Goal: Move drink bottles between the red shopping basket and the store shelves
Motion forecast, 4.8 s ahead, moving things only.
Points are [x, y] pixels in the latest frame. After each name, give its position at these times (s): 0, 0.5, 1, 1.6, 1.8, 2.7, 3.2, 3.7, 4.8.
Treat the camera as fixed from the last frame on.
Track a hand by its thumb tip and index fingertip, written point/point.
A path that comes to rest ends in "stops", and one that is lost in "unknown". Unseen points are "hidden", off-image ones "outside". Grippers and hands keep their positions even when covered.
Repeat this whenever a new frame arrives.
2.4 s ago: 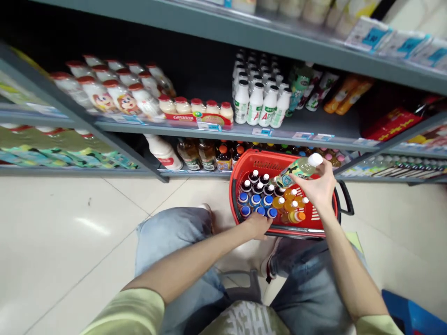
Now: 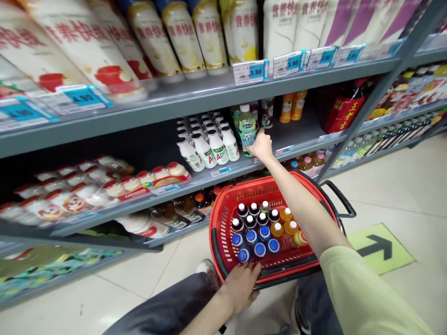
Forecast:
green tea bottle with white cap: [265, 209] [265, 209] [265, 209] [265, 209] [265, 209] [265, 212] [262, 209] [261, 220] [282, 229]
left hand: [258, 295]/[259, 265] [257, 295]/[259, 266] [261, 299]/[262, 261] [268, 299]/[265, 264] [271, 300]/[267, 269] unknown
right hand: [245, 147]/[258, 131] [245, 146]/[255, 132] [267, 155]/[268, 155] [295, 230]/[290, 220] [283, 219]/[279, 211] [267, 208]/[268, 206] [271, 202]/[270, 199] [270, 201]/[285, 186] [295, 182]/[277, 193]

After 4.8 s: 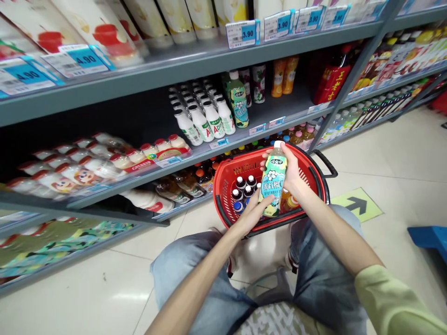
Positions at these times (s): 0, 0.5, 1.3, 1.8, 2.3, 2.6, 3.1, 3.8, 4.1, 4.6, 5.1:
green tea bottle with white cap: [273, 179] [270, 180] [259, 179] [259, 181] [260, 183] [265, 186] [260, 192] [265, 190] [265, 191] [261, 184] [257, 170]
left hand: [275, 195]/[273, 183] [273, 195]/[274, 186] [252, 197]/[243, 185] [253, 201]/[244, 188] [257, 202]/[246, 188] [265, 206]/[262, 194] [247, 196]/[270, 202] [260, 201]/[266, 194] [262, 203]/[264, 194] [265, 204]/[256, 191] [273, 227]/[264, 216]
right hand: [283, 141]/[268, 152] [278, 143]/[265, 154] [259, 160]/[257, 162] [259, 161]/[259, 164] [259, 162]/[258, 164] [262, 157]/[261, 160] [263, 154]/[261, 161] [264, 157]/[264, 159] [263, 157]/[261, 159] [260, 164]/[263, 169] [262, 160]/[268, 159]

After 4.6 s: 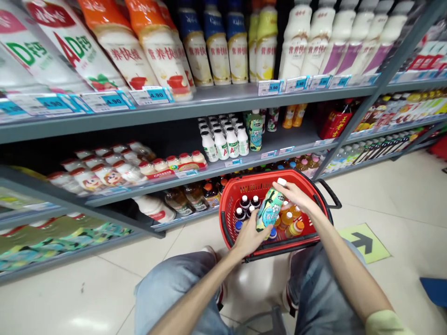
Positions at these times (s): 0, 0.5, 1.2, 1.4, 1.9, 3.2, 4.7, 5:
green tea bottle with white cap: [270, 206] [270, 191] [262, 159] [256, 149] [250, 140] [253, 135] [257, 134] [257, 134]
left hand: [272, 226]/[264, 211] [277, 252]/[267, 239] [274, 263]/[274, 245] [274, 260]/[276, 245] [275, 252]/[277, 241] [272, 250]/[274, 241] [266, 252]/[271, 244] [266, 255]/[273, 245]
right hand: [271, 186]/[272, 191] [275, 183]/[280, 182] [269, 151]/[276, 143] [263, 139]/[271, 131] [255, 132]/[263, 125] [251, 122]/[259, 118] [253, 139]/[266, 122] [254, 139]/[266, 123]

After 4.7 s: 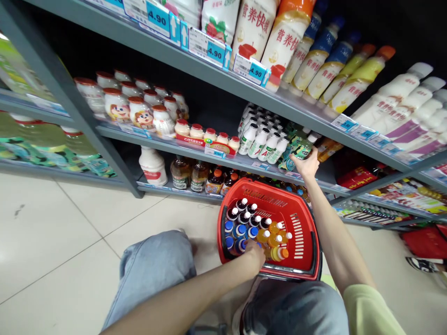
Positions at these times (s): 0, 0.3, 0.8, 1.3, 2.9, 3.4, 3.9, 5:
yellow and white bottle with orange cap: [278, 253] [278, 253] [278, 253] [278, 253] [278, 255] [286, 254] [280, 226] [300, 228]
left hand: [253, 270]/[259, 262] [252, 272]/[259, 264] [255, 269]/[261, 262] [253, 270]/[257, 265] [249, 266]/[252, 257] [247, 256]/[249, 246] [255, 241]/[262, 210] [274, 239]/[268, 219]
right hand: [291, 155]/[309, 146] [291, 155]/[309, 147] [298, 195]/[301, 193] [296, 227]/[296, 223] [275, 242]/[279, 243] [284, 243]/[287, 238] [289, 216]/[290, 216] [310, 199]/[303, 206]

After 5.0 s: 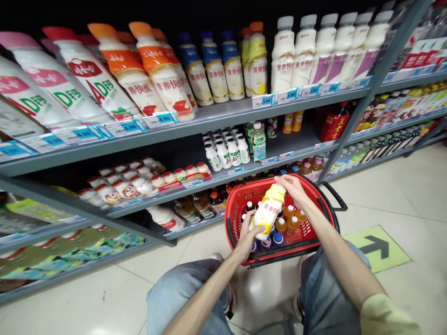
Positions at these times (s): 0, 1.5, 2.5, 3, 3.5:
yellow and white bottle with orange cap: [269, 209] [266, 206] [246, 196] [237, 161] [237, 77]
left hand: [264, 227]/[259, 211] [268, 232]/[260, 206] [255, 221]/[257, 205] [245, 239]/[250, 224] [244, 239]/[252, 227]
right hand: [275, 178]/[278, 185] [267, 187]/[275, 191] [249, 157]/[265, 163] [249, 119]/[269, 126] [253, 20]/[276, 36]

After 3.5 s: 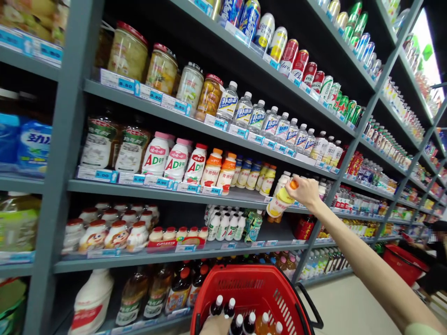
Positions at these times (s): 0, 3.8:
yellow and white bottle with orange cap: [282, 198] [275, 184]
right hand: [289, 182]/[294, 187] [265, 212]/[265, 212]

